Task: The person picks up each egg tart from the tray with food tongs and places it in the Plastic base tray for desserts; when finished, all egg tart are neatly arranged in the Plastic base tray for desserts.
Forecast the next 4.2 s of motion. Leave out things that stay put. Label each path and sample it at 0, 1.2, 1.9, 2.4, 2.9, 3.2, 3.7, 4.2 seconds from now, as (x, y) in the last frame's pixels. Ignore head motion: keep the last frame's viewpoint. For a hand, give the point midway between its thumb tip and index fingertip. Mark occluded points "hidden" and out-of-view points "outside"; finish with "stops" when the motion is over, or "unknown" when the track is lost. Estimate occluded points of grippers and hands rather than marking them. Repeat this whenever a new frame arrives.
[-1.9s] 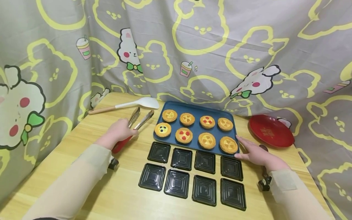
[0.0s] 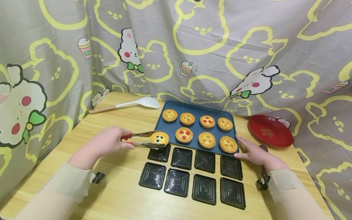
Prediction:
metal tongs with red handles: (137, 140) (152, 133) (166, 135) (164, 139) (163, 153) (163, 152) (171, 135) (188, 137)
egg tart with blueberries: (159, 139) (160, 150) stops
egg tart with red berries: (184, 135) (184, 135) (184, 134) (185, 140) (183, 154) (183, 156) stops
left hand: (132, 143) (145, 140) (163, 138) (161, 141) (158, 155) (159, 155) (169, 136) (185, 142)

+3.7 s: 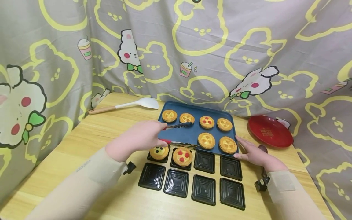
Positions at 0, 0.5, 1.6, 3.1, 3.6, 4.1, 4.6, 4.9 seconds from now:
metal tongs with red handles: (171, 135) (187, 137) (188, 145) (208, 141) (212, 140) (215, 149) (215, 158) (215, 157)
egg tart with yellow fruit: (206, 141) (206, 141) (207, 148) (206, 159) stops
egg tart with yellow fruit: (228, 145) (228, 145) (228, 145) (228, 145) (229, 144) (236, 157) (235, 165) (234, 165)
left hand: (168, 137) (184, 142) (184, 148) (204, 147) (210, 144) (213, 152) (213, 160) (213, 159)

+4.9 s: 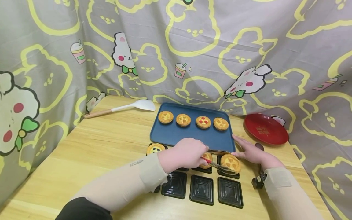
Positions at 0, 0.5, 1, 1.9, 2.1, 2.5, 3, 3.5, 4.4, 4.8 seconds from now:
metal tongs with red handles: (211, 157) (188, 128) (146, 118) (146, 119) (140, 123) (125, 149) (119, 168) (118, 165) (163, 118) (166, 120)
egg tart with yellow fruit: (166, 117) (166, 117) (166, 117) (166, 117) (164, 123) (156, 154) (150, 176) stops
left hand: (209, 159) (185, 131) (144, 120) (144, 119) (138, 124) (124, 150) (118, 169) (118, 164) (161, 118) (164, 120)

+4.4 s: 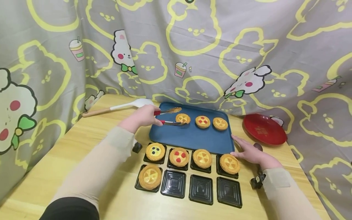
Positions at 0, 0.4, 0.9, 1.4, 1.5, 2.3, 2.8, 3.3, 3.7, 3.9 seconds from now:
metal tongs with red handles: (163, 117) (166, 120) (164, 120) (154, 148) (151, 158) (148, 171) (162, 127) (179, 116) (185, 121) (186, 121)
egg tart with yellow fruit: (183, 119) (183, 119) (183, 120) (180, 155) (178, 168) (174, 183) stops
left hand: (161, 117) (164, 119) (163, 121) (152, 149) (149, 158) (148, 171) (161, 127) (177, 117) (185, 120) (185, 122)

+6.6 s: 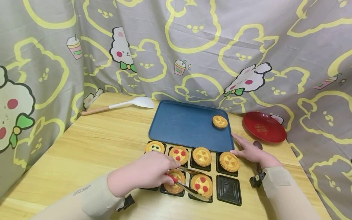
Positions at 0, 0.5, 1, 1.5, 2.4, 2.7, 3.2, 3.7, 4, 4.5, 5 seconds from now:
metal tongs with red handles: (179, 175) (184, 128) (200, 118) (204, 122) (209, 145) (207, 169) (210, 175) (208, 174) (201, 154) (138, 121) (123, 126)
egg tart with yellow fruit: (220, 122) (220, 122) (220, 122) (220, 122) (237, 150) (235, 180) (234, 187) stops
left hand: (178, 175) (183, 133) (196, 123) (202, 126) (206, 145) (204, 169) (206, 177) (205, 175) (196, 153) (134, 124) (118, 128)

